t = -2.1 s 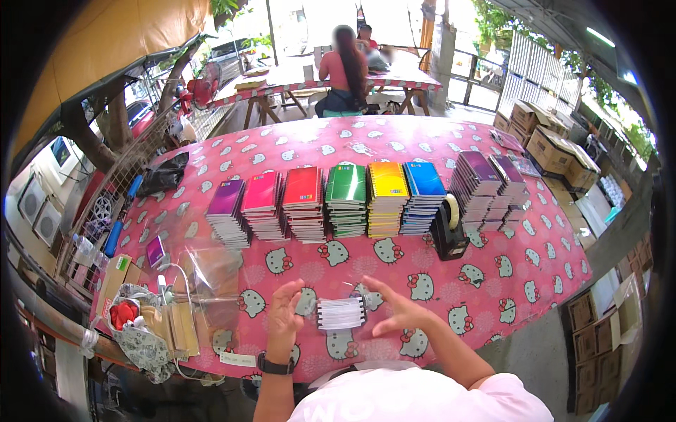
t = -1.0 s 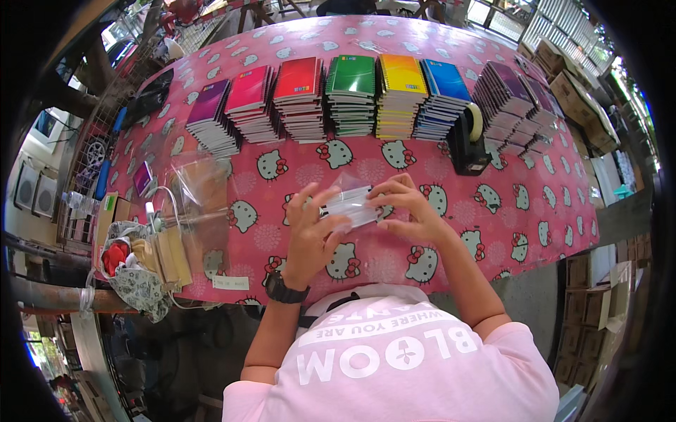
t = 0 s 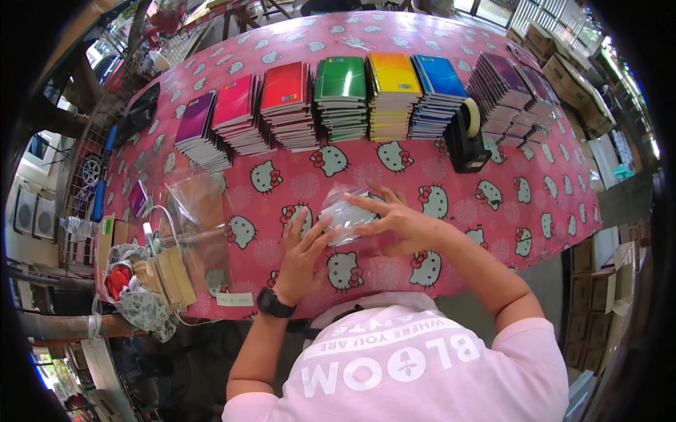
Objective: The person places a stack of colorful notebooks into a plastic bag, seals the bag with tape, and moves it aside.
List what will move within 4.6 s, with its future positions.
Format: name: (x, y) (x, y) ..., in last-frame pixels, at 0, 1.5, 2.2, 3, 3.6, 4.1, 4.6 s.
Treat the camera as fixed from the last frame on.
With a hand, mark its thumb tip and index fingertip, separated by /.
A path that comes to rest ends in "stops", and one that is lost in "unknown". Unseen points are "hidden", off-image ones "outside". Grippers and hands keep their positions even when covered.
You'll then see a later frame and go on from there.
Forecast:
left hand: (317, 263)/(336, 229) (320, 249)/(353, 223) (332, 250)/(354, 220) (324, 241)/(315, 206) (340, 203)/(338, 190) (343, 214)/(340, 188) (343, 225)/(340, 215)
right hand: (386, 253)/(351, 237) (465, 135)/(463, 130) (443, 168)/(441, 174) (372, 207)/(384, 200) (362, 229)/(361, 219) (355, 197)/(345, 178) (355, 234)/(358, 218)

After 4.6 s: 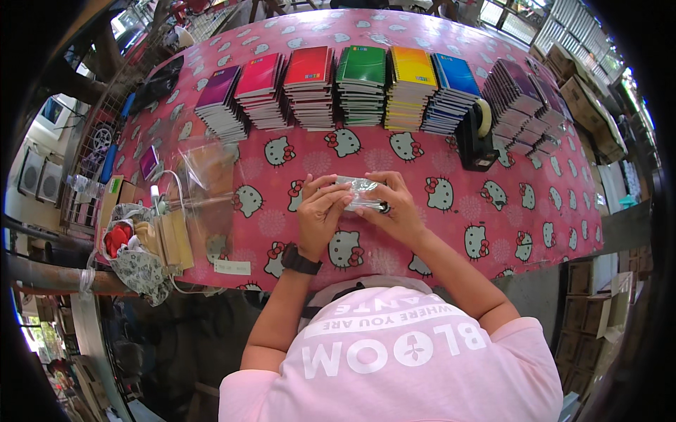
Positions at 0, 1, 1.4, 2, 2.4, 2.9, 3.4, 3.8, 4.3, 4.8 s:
plastic-wrapped notebook bundle: (357, 194) (358, 196) (359, 196) (361, 197) (359, 202) (438, 197) (576, 107) (545, 88) hidden hidden
left hand: (351, 200)/(348, 190) (374, 235)/(368, 195) (371, 236)/(368, 195) (367, 231)/(375, 186) (356, 227)/(378, 184) (419, 182)/(397, 146) (344, 178)/(342, 168) (318, 209)/(314, 199) (235, 183)/(214, 176) (240, 147)/(239, 144)
right hand: (361, 210)/(366, 195) (490, 144)/(496, 151) (480, 172)/(479, 178) (359, 189)/(373, 173) (357, 187)/(368, 191) (425, 228)/(461, 192) (567, 113)/(582, 114) (546, 100)/(546, 90) (370, 196)/(361, 193) (371, 201)/(366, 189)

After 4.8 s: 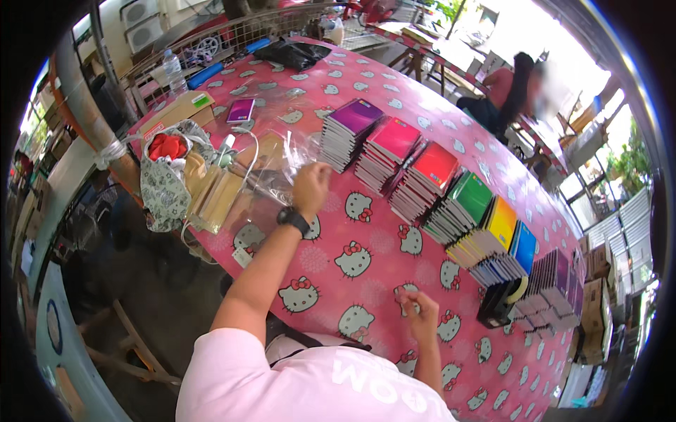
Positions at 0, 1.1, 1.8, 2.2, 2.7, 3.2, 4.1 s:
clear plastic wrapping sheet: (283, 167) (389, 261) (377, 283) (377, 295) (365, 286) (367, 295) (367, 295)
purple spiral notebook: (356, 115) (356, 115) (356, 115) (356, 115) (356, 115) (342, 114) (343, 113)
left hand: (332, 177)/(331, 173) (395, 274)/(379, 245) (334, 245)/(336, 239) (358, 313)/(370, 290) (363, 263)/(368, 239) (328, 114)/(318, 103) (337, 109)/(319, 87)
right hand: (401, 298)/(404, 287) (407, 240)/(419, 248) (445, 270)/(455, 267) (442, 284)/(456, 275) (399, 294)/(416, 276) (406, 297)/(410, 288) (390, 293)/(389, 281)

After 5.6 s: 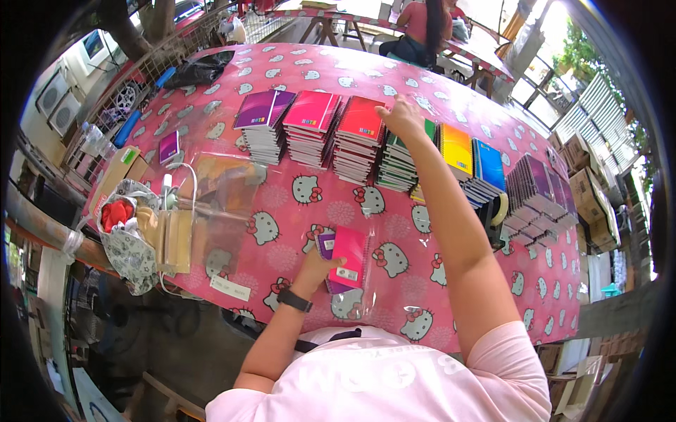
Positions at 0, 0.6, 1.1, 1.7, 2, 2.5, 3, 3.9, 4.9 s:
purple spiral notebook: (332, 258) (329, 261) (323, 249) (322, 249) (320, 248) (322, 250) (320, 251) (325, 263) (324, 248)
red spiral notebook: (362, 118) (343, 202) (349, 261) (350, 263) (349, 263) (347, 290) (348, 292) hidden hidden
green spiral notebook: (420, 134) (420, 134) (420, 134) (405, 133) (406, 158) (350, 259) (349, 261) (352, 280) (358, 276)
yellow spiral notebooks: (456, 149) (456, 149) (456, 149) (456, 149) (456, 149) (456, 149) (446, 148) (345, 244) (351, 246)
left hand: (344, 257)/(341, 243) (313, 234)/(337, 241) (339, 258)/(337, 245) (340, 257)/(338, 244) (333, 249)/(332, 242) (341, 260)/(335, 244) (339, 262)/(334, 245) (331, 240)/(340, 235) (342, 253)/(336, 237)
right hand: (377, 109)/(396, 100) (361, 208)/(362, 191) (406, 178)/(404, 169) (395, 135)/(395, 124) (433, 168)/(439, 174) (434, 169)/(445, 146) (443, 144)/(458, 131) (370, 283)/(355, 274) (503, 165)/(492, 149)

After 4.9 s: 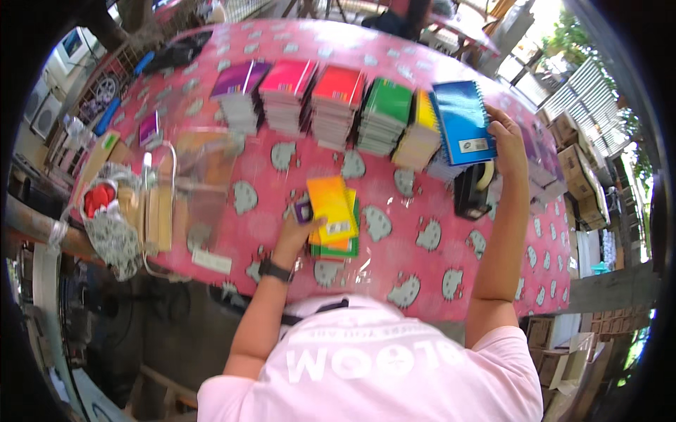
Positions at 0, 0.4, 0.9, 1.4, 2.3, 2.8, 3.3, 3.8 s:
clear plastic wrapping sheet: (338, 234) (338, 234) (338, 234) (338, 234) (378, 233) (350, 223) (340, 226) (342, 222)
green spiral notebook: (340, 241) (321, 244) hidden hidden hidden hidden hidden hidden
yellow spiral notebooks: (332, 209) (334, 195) hidden hidden hidden hidden hidden hidden
blue spiral notebook: (464, 122) (344, 229) (355, 235) (351, 237) (359, 212) (353, 216) (340, 217) (344, 220)
left hand: (323, 218)/(316, 203) (332, 223)/(322, 203) (351, 250)/(340, 208) (349, 247)/(336, 210) (359, 208)/(343, 211) (361, 216)/(325, 191) (340, 216)/(324, 195) (322, 213)/(319, 202)
right hand: (487, 124)/(475, 107) (348, 236)/(359, 209) (358, 248)/(365, 199) (350, 251)/(359, 211) (409, 224)/(416, 216) (361, 246)/(353, 230) (355, 228)/(364, 212) (352, 230)/(353, 203)

